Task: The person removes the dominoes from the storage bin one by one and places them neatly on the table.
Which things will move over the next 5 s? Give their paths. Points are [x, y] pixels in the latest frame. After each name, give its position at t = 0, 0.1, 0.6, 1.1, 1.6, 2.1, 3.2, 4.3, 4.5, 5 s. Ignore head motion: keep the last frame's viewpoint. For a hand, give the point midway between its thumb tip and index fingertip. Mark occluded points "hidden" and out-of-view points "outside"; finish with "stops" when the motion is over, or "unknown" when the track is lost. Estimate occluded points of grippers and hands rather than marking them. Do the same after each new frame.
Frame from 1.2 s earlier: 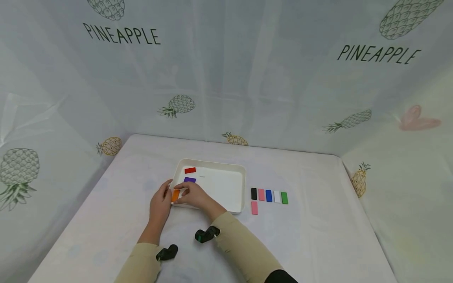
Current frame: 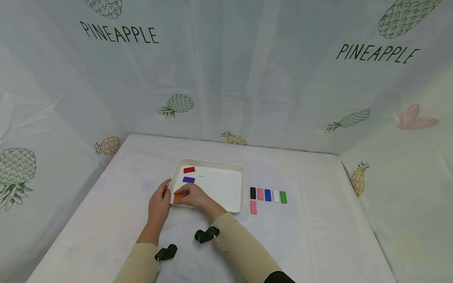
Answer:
orange domino: [177, 197] [177, 197] [177, 198] [188, 194] [200, 197] [216, 195] [252, 201] [265, 207] stops
right hand: [172, 201] [172, 202] [176, 199] [186, 194] [198, 195] [216, 193] [254, 200] [267, 209] stops

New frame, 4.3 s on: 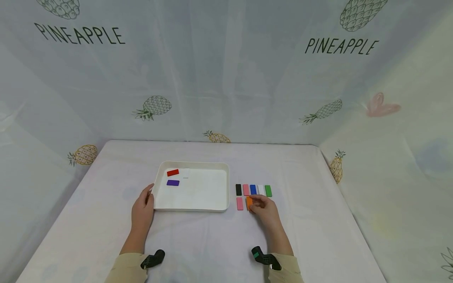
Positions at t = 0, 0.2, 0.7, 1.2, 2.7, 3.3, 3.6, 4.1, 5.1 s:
left hand: [150, 191] [149, 191] [149, 191] [149, 191] [150, 191] [152, 191] [153, 192] [152, 191] [163, 196]

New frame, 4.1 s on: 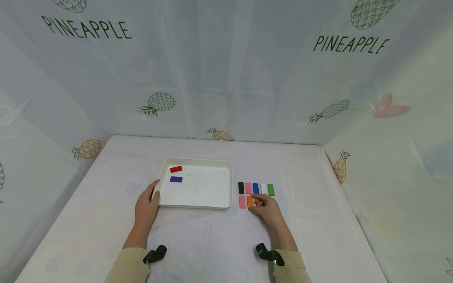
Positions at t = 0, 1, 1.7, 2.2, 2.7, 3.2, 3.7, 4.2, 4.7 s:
left hand: [156, 188] [166, 193] unknown
right hand: [252, 205] [248, 200] [208, 188] [195, 181] [193, 178] stops

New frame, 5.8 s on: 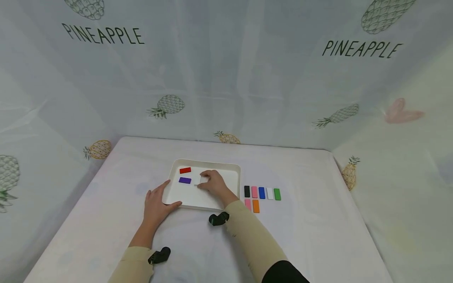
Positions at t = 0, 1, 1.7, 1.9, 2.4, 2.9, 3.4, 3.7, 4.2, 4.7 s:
white domino: [197, 180] [206, 188] [234, 191] [244, 192] [259, 198] [264, 203] stops
right hand: [199, 182] [207, 191] [236, 194] [247, 196] [262, 201] [268, 205] stops

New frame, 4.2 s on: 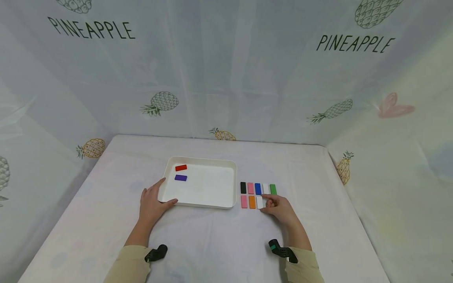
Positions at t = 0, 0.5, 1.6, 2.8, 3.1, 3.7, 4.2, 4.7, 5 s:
right hand: [263, 205] [263, 205] [244, 199] [194, 188] [187, 185] [182, 181] stops

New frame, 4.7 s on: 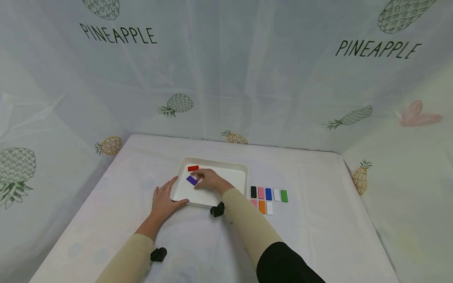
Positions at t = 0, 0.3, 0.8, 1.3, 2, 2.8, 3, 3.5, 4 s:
purple domino: [192, 180] [192, 180] [192, 180] [194, 182] [199, 187] [222, 188] [231, 190] [254, 193] [270, 198]
right hand: [192, 183] [191, 183] [190, 184] [192, 186] [198, 190] [221, 191] [230, 192] [253, 195] [270, 201]

